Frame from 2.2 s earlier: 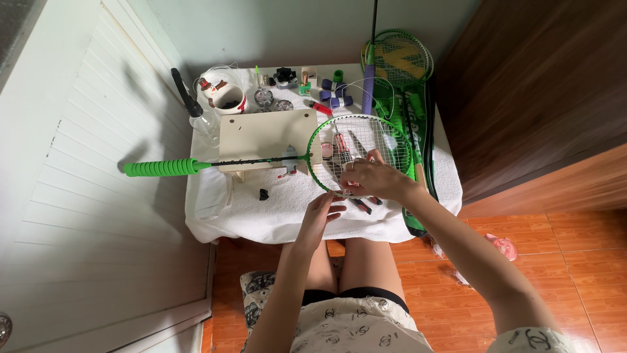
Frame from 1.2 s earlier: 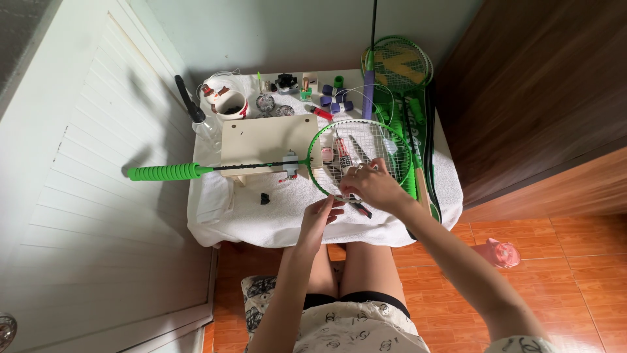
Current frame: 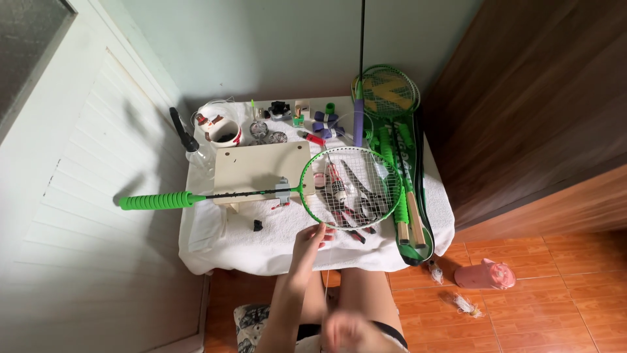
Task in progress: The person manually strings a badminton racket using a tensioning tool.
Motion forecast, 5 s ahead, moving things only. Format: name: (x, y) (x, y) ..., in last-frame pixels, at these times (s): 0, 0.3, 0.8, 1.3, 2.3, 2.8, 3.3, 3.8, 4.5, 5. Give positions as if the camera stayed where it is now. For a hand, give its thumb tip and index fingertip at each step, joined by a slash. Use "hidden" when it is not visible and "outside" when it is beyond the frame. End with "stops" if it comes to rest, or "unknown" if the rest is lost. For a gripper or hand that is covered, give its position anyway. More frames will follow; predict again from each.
white racket string: (326, 284) (328, 270) (329, 249) (332, 256) (337, 267) (329, 281) (316, 269) (329, 284) (345, 298) (347, 274)
left hand: (322, 224)/(331, 229) (324, 227)/(332, 234) (325, 227)/(332, 236) (328, 228)/(335, 236) (327, 223)/(333, 227) (328, 226)/(332, 232) (325, 226)/(331, 237) (327, 226)/(335, 238) (349, 258)/(349, 259) (335, 247)/(335, 257)
right hand: (334, 347)/(335, 341) (344, 272)/(337, 273) (333, 244)/(328, 247) (356, 271)/(349, 264) (335, 240)/(330, 243) (336, 323)/(340, 323) (332, 238)/(326, 240) (337, 252)/(339, 254) (327, 148)/(329, 145) (319, 152)/(323, 154)

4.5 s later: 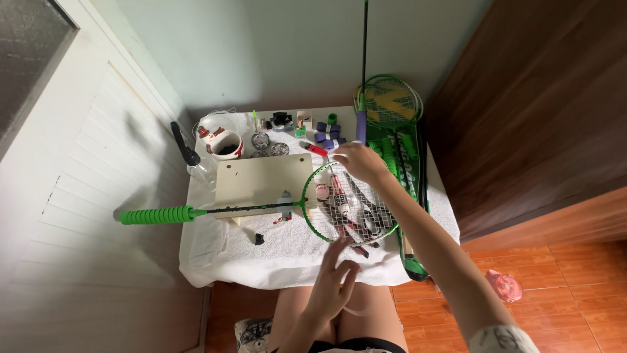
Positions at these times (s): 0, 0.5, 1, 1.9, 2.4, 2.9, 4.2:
white racket string: (353, 310) (354, 284) (328, 229) (326, 229) (326, 229) (325, 230) (337, 261)
left hand: (356, 268)/(356, 270) (341, 256)/(341, 266) (318, 229)/(324, 242) (318, 226)/(325, 236) (318, 226)/(326, 238) (320, 228)/(325, 239) (334, 266)/(332, 259)
right hand: (332, 156)/(334, 153) (324, 160)/(327, 161) (336, 185)/(330, 188) (349, 197)/(338, 205) (347, 188)/(338, 194) (347, 169)/(334, 172) (342, 263)/(344, 249)

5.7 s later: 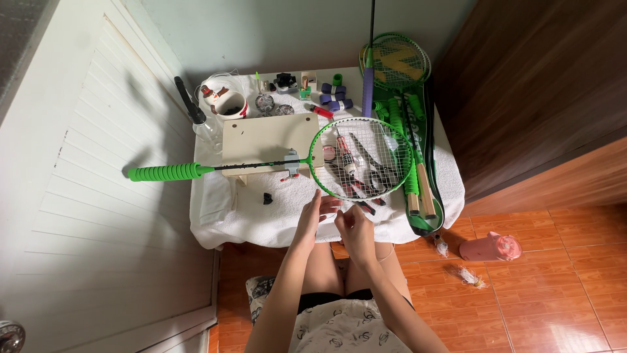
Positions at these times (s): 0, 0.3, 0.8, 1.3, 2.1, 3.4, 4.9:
white racket string: (339, 208) (339, 208) (338, 204) (339, 202) (356, 265) (346, 258) (344, 245)
left hand: (317, 190)/(337, 201) (319, 189)/(337, 200) (320, 186)/(339, 196) (329, 192)/(338, 193) (319, 194)/(326, 196) (332, 191)/(328, 189) (324, 190)/(323, 183)
right hand: (338, 213)/(345, 222) (337, 212)/(345, 221) (335, 208)/(342, 217) (337, 206)/(347, 208) (335, 195)/(339, 188) (327, 188)/(327, 185) (334, 185)/(329, 182)

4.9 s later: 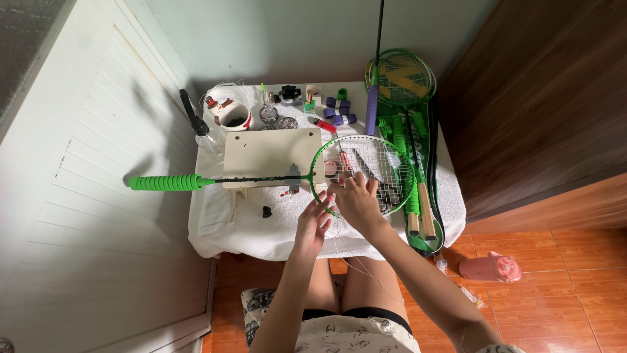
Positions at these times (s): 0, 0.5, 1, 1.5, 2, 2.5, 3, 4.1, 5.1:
left hand: (327, 201)/(325, 194) (323, 200)/(327, 192) (324, 195)/(332, 191) (325, 197)/(331, 194) (314, 194)/(324, 187) (314, 192)/(326, 186) (312, 192)/(324, 188) (313, 186)/(326, 178) (314, 185)/(322, 176)
right hand: (337, 196)/(332, 194) (332, 190)/(328, 185) (330, 182)/(334, 174) (332, 192)/(333, 187) (331, 183)/(333, 179) (326, 176)/(329, 168) (328, 186)/(329, 183) (326, 172)/(331, 167) (320, 175)/(320, 171)

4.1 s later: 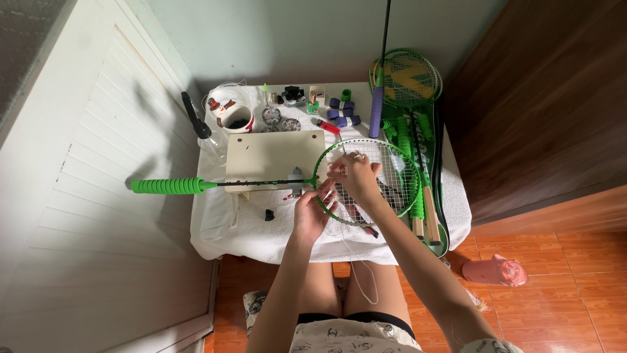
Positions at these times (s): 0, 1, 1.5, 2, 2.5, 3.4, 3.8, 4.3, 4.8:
left hand: (316, 189)/(329, 180) (317, 188)/(325, 179) (315, 186)/(325, 177) (315, 183)/(327, 173) (316, 183)/(329, 173) (318, 182)/(330, 170) stops
right hand: (329, 175)/(334, 170) (323, 178)/(323, 173) (324, 171)/(329, 168) (330, 174)/(334, 171) (326, 170)/(327, 168) (333, 170)/(335, 167) (329, 167)/(328, 164) stops

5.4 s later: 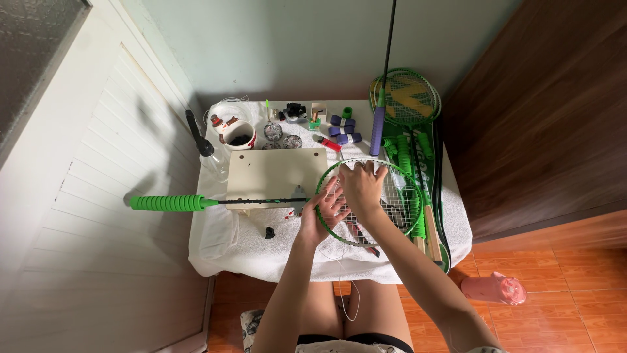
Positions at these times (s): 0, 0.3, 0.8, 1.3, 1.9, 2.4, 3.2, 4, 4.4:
white racket string: (342, 263) (342, 263) (342, 262) (341, 262) (342, 261) (357, 122) (372, 164) (338, 168) (334, 168)
left hand: (324, 190)/(336, 177) (324, 190)/(336, 178) (323, 189)/(335, 178) (320, 190)/(332, 170) (321, 191)/(337, 176) (322, 189)/(334, 178) (281, 242)/(295, 233) (322, 170)/(328, 162) (319, 173)/(329, 166)
right hand: (341, 174)/(345, 175) (342, 167)/(345, 167) (336, 169)/(344, 172) (337, 167)/(345, 171) (337, 170)/(342, 171) (369, 90)/(372, 92) (400, 164)/(404, 163) (346, 172)/(351, 172) (342, 173)/(349, 170)

